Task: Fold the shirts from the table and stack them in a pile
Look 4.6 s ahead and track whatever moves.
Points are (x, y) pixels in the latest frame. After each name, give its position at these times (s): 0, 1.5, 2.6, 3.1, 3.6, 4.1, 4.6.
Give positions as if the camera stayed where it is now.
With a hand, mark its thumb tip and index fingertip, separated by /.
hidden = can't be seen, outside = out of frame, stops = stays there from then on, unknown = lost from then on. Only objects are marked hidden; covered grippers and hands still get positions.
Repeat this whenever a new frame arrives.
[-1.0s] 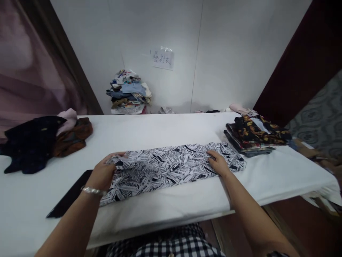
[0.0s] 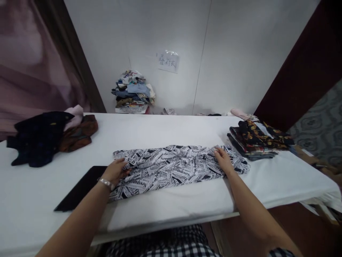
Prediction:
black and white newspaper-print shirt: (176, 168) (172, 167) (167, 167) (166, 168) (171, 167) (195, 166) (194, 165)
left hand: (129, 161)/(127, 156) (129, 149)/(127, 152) (131, 161)/(123, 158) (120, 162)/(118, 156) (124, 154)/(122, 145) (177, 141)/(172, 135) (164, 161)/(157, 154)
right hand: (214, 150)/(213, 148) (215, 149)/(215, 150) (189, 159)/(190, 152) (191, 158)/(192, 151) (176, 168)/(176, 157) (205, 145)/(203, 142) (190, 168)/(191, 153)

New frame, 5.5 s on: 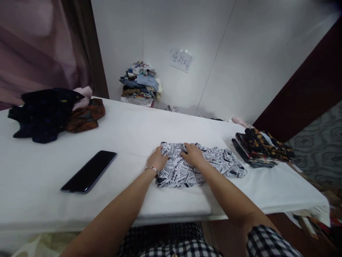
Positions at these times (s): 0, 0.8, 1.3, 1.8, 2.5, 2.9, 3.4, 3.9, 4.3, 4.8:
black and white newspaper-print shirt: (197, 164) (188, 163) (198, 161) (208, 163) (207, 160) (208, 164) (204, 163) (204, 164) (204, 164) (213, 129)
left hand: (168, 155)/(162, 148) (160, 153)/(155, 144) (182, 140)/(174, 129) (200, 165)/(199, 156) (198, 180)/(204, 182) (198, 144)/(194, 140) (208, 149)/(205, 144) (205, 149)/(205, 143) (205, 146)/(204, 141) (196, 131)/(195, 119)
right hand: (184, 151)/(185, 145) (181, 161)/(183, 150) (197, 150)/(191, 146) (213, 161)/(215, 151) (218, 164)/(216, 155) (228, 177)/(228, 177) (215, 165)/(213, 164) (223, 169)/(220, 170) (215, 163)/(216, 165) (223, 148)/(221, 146)

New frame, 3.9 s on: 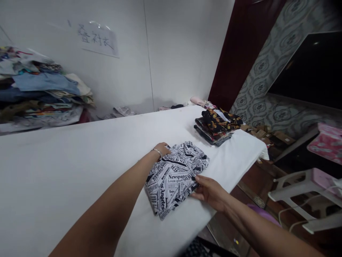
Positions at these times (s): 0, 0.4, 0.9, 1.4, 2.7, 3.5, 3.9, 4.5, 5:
black and white newspaper-print shirt: (174, 176) (174, 175) (165, 135) (157, 186) (157, 184) (161, 181) (159, 181) (155, 182) (162, 169)
left hand: (171, 153)/(169, 145) (170, 150)/(168, 144) (141, 151)/(135, 132) (140, 202)/(131, 187) (151, 182)/(148, 170) (143, 184)/(133, 173) (141, 180)/(129, 171) (140, 180)/(129, 172) (123, 177)/(123, 174)
right hand: (193, 176)/(191, 176) (184, 171)/(186, 170) (185, 153)/(182, 150) (186, 191)/(177, 186) (154, 180)/(155, 164) (167, 207)/(161, 216) (173, 200)/(165, 210) (155, 179)/(152, 176) (174, 161)/(169, 159)

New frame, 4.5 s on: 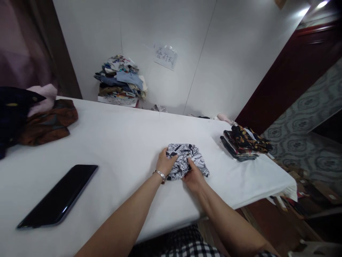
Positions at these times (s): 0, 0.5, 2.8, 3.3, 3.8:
black and white newspaper-print shirt: (185, 161) (194, 153) hidden hidden hidden
left hand: (177, 155)/(169, 148) (168, 147)/(164, 148) (172, 157)/(173, 156) (174, 158)/(173, 157) (145, 145)/(146, 142)
right hand: (187, 158)/(183, 157) (205, 151)/(201, 149) unknown

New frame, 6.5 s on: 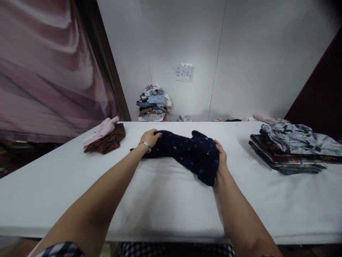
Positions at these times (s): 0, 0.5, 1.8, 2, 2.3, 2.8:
navy shirt with blue and yellow dots: (182, 150) (178, 158) (175, 161) (177, 162) (182, 161) (212, 156)
left hand: (162, 134)/(159, 136) (156, 138)/(154, 143) (165, 182)/(168, 177) (159, 181)/(162, 171) (160, 180)/(162, 165) (138, 147)/(141, 141)
right hand: (214, 145)/(213, 141) (215, 148)/(214, 146) (208, 158)/(196, 153) (209, 156)/(201, 155) unknown

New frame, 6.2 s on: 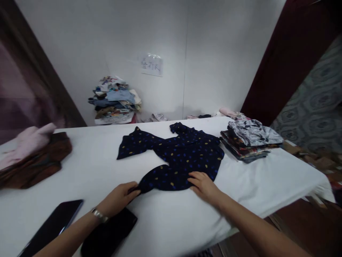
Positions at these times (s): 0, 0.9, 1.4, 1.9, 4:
navy shirt with blue and yellow dots: (179, 158) (182, 160) (171, 170) (172, 167) (154, 182)
left hand: (141, 190)/(137, 196) (123, 143)/(123, 143) unknown
right hand: (193, 186)/(185, 183) (204, 180)/(203, 175) (226, 162)/(227, 159) unknown

